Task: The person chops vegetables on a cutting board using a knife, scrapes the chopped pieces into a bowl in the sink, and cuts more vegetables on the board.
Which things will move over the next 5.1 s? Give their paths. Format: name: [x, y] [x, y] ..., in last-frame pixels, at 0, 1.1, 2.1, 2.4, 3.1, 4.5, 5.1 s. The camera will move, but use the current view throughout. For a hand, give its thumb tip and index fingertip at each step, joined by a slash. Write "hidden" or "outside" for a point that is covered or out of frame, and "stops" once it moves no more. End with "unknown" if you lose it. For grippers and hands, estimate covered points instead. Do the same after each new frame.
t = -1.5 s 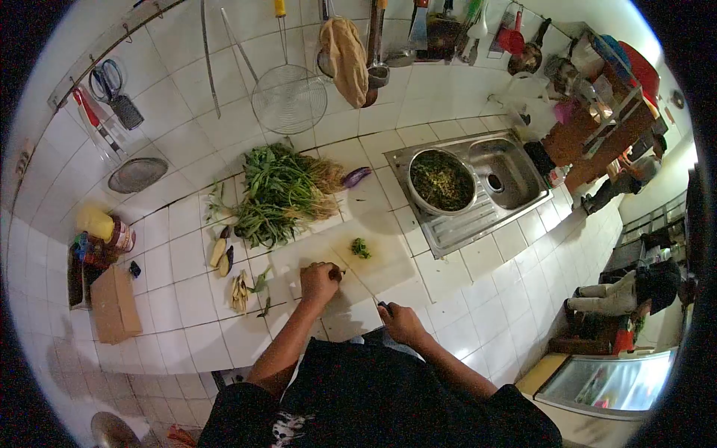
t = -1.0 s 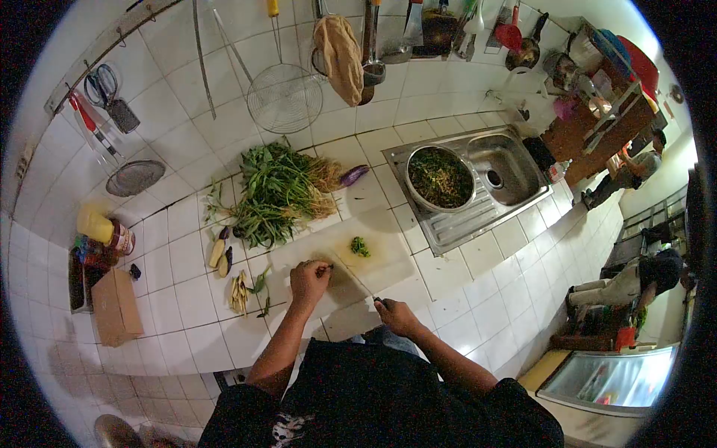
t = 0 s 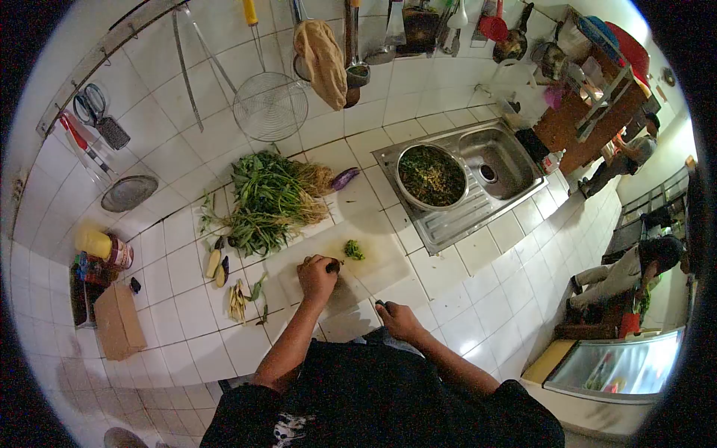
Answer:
kitchen knife: [363, 290] [360, 292] [359, 290] [356, 282] [352, 286] [370, 280] [371, 274]
small bunch of green leaves: [333, 267] [328, 267] [329, 265] [330, 266] [324, 267] [330, 251] [337, 256]
left hand: [334, 267]/[332, 263] [329, 271]/[327, 266] [330, 266]/[327, 262] [328, 269]/[327, 262] [324, 270]/[322, 265] [331, 249]/[327, 247] [344, 258]/[339, 254]
right hand: [377, 305]/[387, 316] [373, 308]/[383, 317] [372, 305]/[382, 315] [365, 294]/[375, 303] [364, 300]/[375, 308] [379, 294]/[387, 305] [380, 289]/[390, 301]

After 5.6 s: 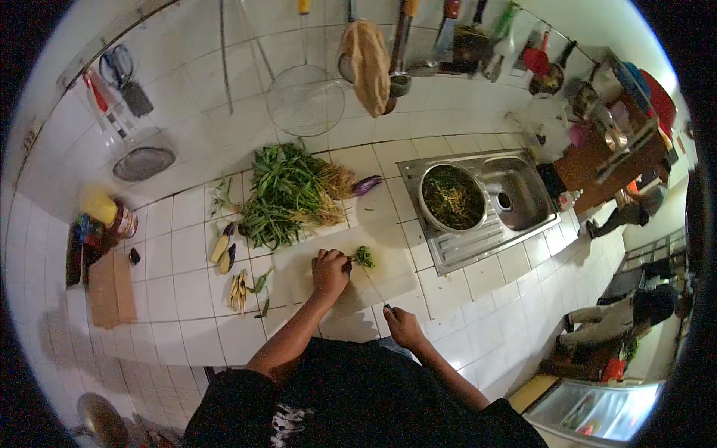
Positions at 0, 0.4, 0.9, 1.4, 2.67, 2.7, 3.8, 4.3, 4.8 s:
kitchen knife: [379, 291] [372, 296] [367, 288] [369, 294] [373, 289] [373, 288] [366, 285] [377, 293] [358, 288]
left hand: [347, 266]/[346, 261] [343, 267]/[342, 262] [342, 268]/[342, 263] [341, 257]/[339, 253] [346, 264]/[346, 259] [345, 264]/[346, 259] [342, 265]/[340, 260] [339, 262]/[339, 259] [296, 272]/[293, 268]
right hand: [384, 308]/[392, 321] [381, 313]/[388, 324] [373, 302]/[381, 310] [377, 315]/[382, 329] [380, 307]/[386, 315] [379, 307]/[384, 314] [374, 301]/[380, 308] [383, 314]/[390, 319] [365, 307]/[371, 311]

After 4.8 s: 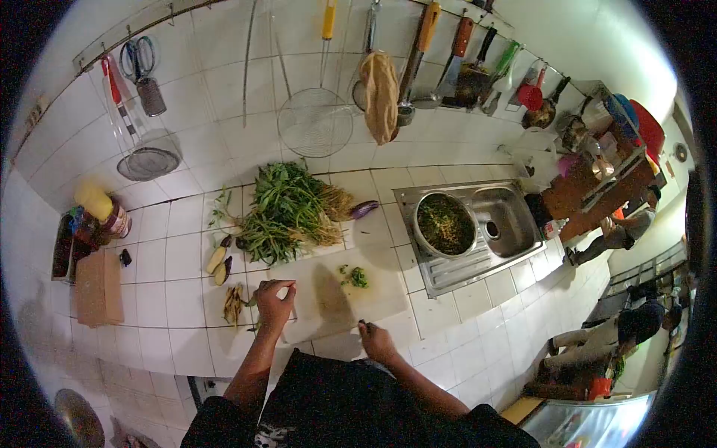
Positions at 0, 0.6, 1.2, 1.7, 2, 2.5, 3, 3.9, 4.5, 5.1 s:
kitchen knife: [353, 307] [362, 299] [362, 302] [361, 312] [373, 311] [369, 319] [363, 312] [376, 311] [358, 309] [376, 309]
broad green leaf with stem: [252, 300] [256, 296] [255, 297] [265, 314] [327, 300] [336, 298] [323, 297] [336, 288] [332, 291] [338, 283]
left hand: [294, 287]/[292, 284] [256, 308]/[252, 304] [257, 299]/[254, 296] [264, 321]/[260, 317] [324, 303]/[323, 298] [333, 302]/[332, 294] [322, 296]/[320, 291] [334, 292]/[333, 288] [331, 294]/[330, 288] [338, 284]/[334, 279]
right hand: [360, 324]/[364, 330] [366, 313]/[373, 322] [368, 321]/[372, 330] [369, 329]/[373, 340] [381, 326]/[386, 335] [384, 331]/[390, 338] [375, 327]/[381, 333] [389, 326]/[395, 334] [368, 323]/[374, 330] [386, 322]/[389, 330]

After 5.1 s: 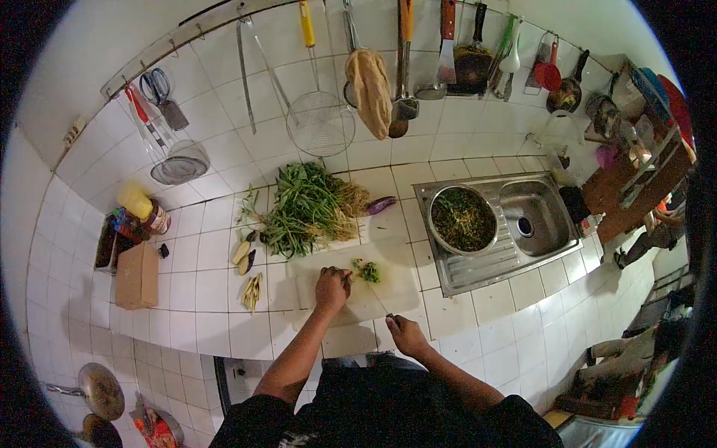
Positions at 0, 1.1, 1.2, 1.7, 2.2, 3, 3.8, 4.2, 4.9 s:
kitchen knife: [380, 304] [373, 308] [369, 304] [370, 307] [364, 307] [362, 311] [368, 305] [357, 309] [365, 306]
broad green leaf with stem: [347, 277] [347, 278] [345, 281] [342, 281] [340, 278] [339, 281] stops
left hand: [348, 278]/[346, 273] [343, 283]/[344, 277] [343, 285]/[343, 279] [341, 284]/[340, 278] [339, 283]/[337, 280] [337, 283]/[337, 279] [335, 287]/[339, 281] [333, 285]/[334, 279] [332, 288]/[331, 284]
right hand: [387, 318]/[393, 326] [380, 324]/[388, 333] [375, 320]/[382, 328] [378, 323]/[388, 330] [370, 324]/[382, 332] [369, 330]/[378, 339] [374, 324]/[382, 333] [363, 328]/[371, 336] [372, 324]/[379, 335]

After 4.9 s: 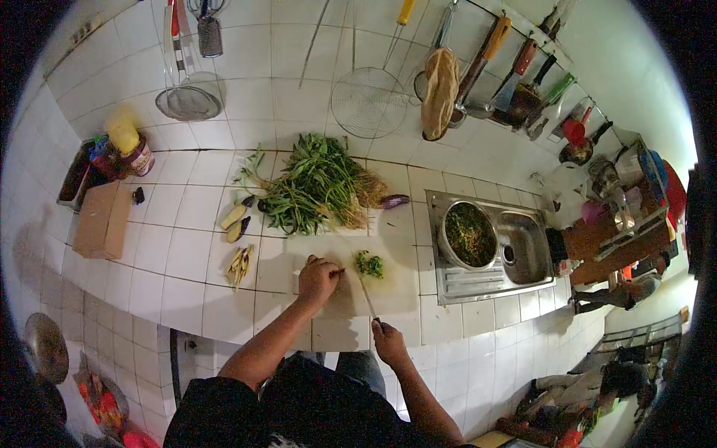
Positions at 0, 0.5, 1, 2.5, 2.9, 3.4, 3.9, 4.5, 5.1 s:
kitchen knife: [369, 301] [357, 307] [375, 302] [392, 314] [388, 317] [384, 316] [381, 313] [374, 311] [372, 311]
left hand: [336, 277]/[336, 273] [335, 277]/[334, 272] [340, 272]/[338, 269] [362, 264]/[364, 263] [361, 273]/[362, 268] [354, 257]/[355, 255] [354, 273]/[353, 271] [356, 275]/[356, 271] [350, 274]/[348, 265]
right hand: [376, 322]/[377, 334] [362, 324]/[366, 335] [380, 326]/[384, 335] [396, 340]/[396, 350] [393, 340]/[393, 351] [388, 336]/[387, 346] [385, 335]/[386, 347] [380, 331]/[381, 342] [378, 330]/[381, 343]

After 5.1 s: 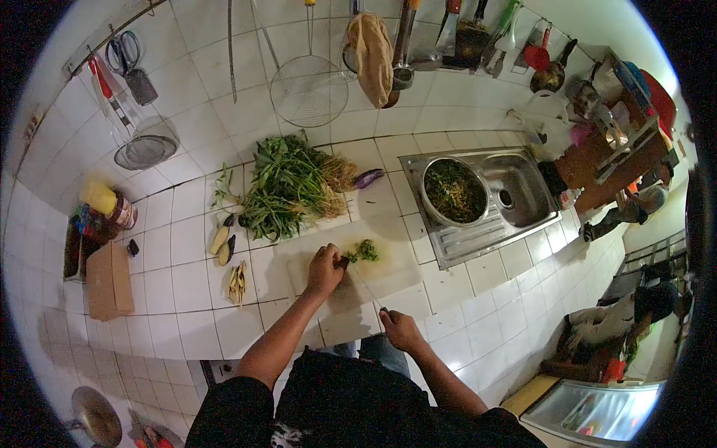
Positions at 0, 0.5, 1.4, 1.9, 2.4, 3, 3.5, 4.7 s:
right hand: [381, 312]/[389, 324] [383, 309]/[388, 320] [383, 311]/[390, 322] [375, 302]/[382, 310] [380, 307]/[388, 317] stops

